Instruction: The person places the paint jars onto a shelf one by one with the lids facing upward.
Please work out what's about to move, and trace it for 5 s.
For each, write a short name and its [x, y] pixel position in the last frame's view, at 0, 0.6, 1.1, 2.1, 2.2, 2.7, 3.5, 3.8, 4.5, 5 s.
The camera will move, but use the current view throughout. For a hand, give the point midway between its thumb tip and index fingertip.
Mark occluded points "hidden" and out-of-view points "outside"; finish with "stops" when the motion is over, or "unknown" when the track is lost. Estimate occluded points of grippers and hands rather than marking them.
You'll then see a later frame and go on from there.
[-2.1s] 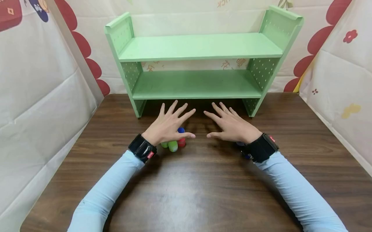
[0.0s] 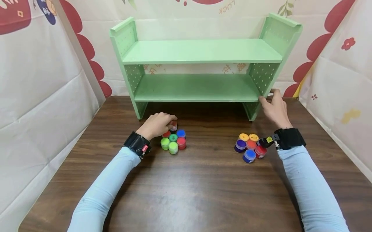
paint jar with brown lid: [173, 126] [174, 125] [179, 117] [147, 69] [142, 64] [135, 53] [137, 52] stops
left hand: [181, 123] [181, 124] [187, 117] [154, 67] [148, 61] [141, 50] [143, 48] [144, 48] [140, 62] [182, 103]

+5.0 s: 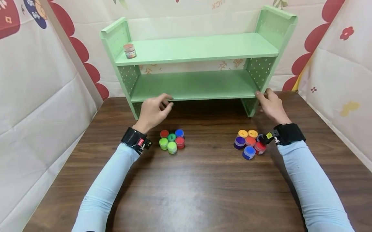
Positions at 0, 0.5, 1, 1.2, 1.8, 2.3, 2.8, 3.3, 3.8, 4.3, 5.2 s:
paint jar with blue lid: [180, 134] [180, 134] [176, 129] [176, 128] [176, 127] [175, 128] [176, 127] [176, 125] [175, 122] [174, 109] [172, 95]
left hand: [178, 103] [187, 131] [182, 126] [183, 126] [183, 125] [183, 125] [182, 126] [181, 124] [182, 121] [180, 108] [176, 94]

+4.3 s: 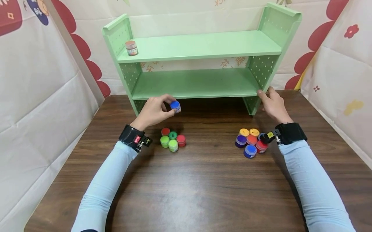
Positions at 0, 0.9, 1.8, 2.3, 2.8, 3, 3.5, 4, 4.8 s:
paint jar with blue lid: [176, 107] [173, 93] [149, 56] [146, 49] stops
left hand: [181, 106] [178, 92] [155, 54] [153, 45] [156, 47] [155, 46] [155, 45] [153, 52] [176, 98]

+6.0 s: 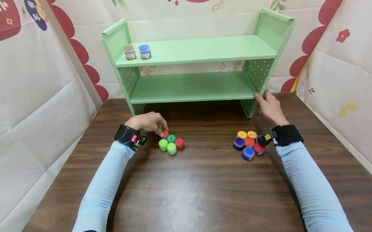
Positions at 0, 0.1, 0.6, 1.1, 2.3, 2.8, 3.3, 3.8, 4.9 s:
paint jar with orange-red lid: [165, 135] [166, 134] [167, 130] [167, 128] [169, 127] [169, 123] [172, 110] [169, 95] [160, 54]
left hand: [171, 134] [172, 134] [173, 129] [174, 126] [175, 126] [177, 122] [179, 109] [177, 94] [168, 52]

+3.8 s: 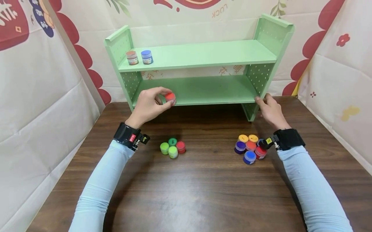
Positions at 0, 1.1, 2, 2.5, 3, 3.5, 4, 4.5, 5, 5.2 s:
paint jar with orange-red lid: [170, 99] [161, 59] [161, 57] stops
left hand: [178, 98] [169, 57] [170, 56] [171, 55] [168, 55] [174, 91] [182, 116] [183, 132] [183, 140] [183, 141]

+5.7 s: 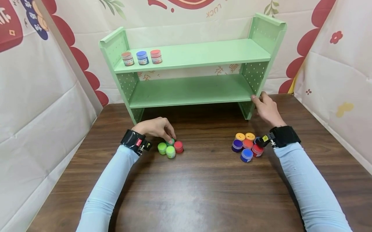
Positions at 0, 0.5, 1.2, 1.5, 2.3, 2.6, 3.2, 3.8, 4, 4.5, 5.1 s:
paint jar with dark green lid: [170, 142] [170, 139] [170, 137] [171, 134] [171, 132] [171, 131] [174, 120] [175, 97] [174, 86] [167, 60] [167, 58]
left hand: [179, 141] [180, 137] [179, 132] [179, 131] [178, 130] [179, 129] [182, 118] [182, 95] [180, 84] [173, 58] [175, 56]

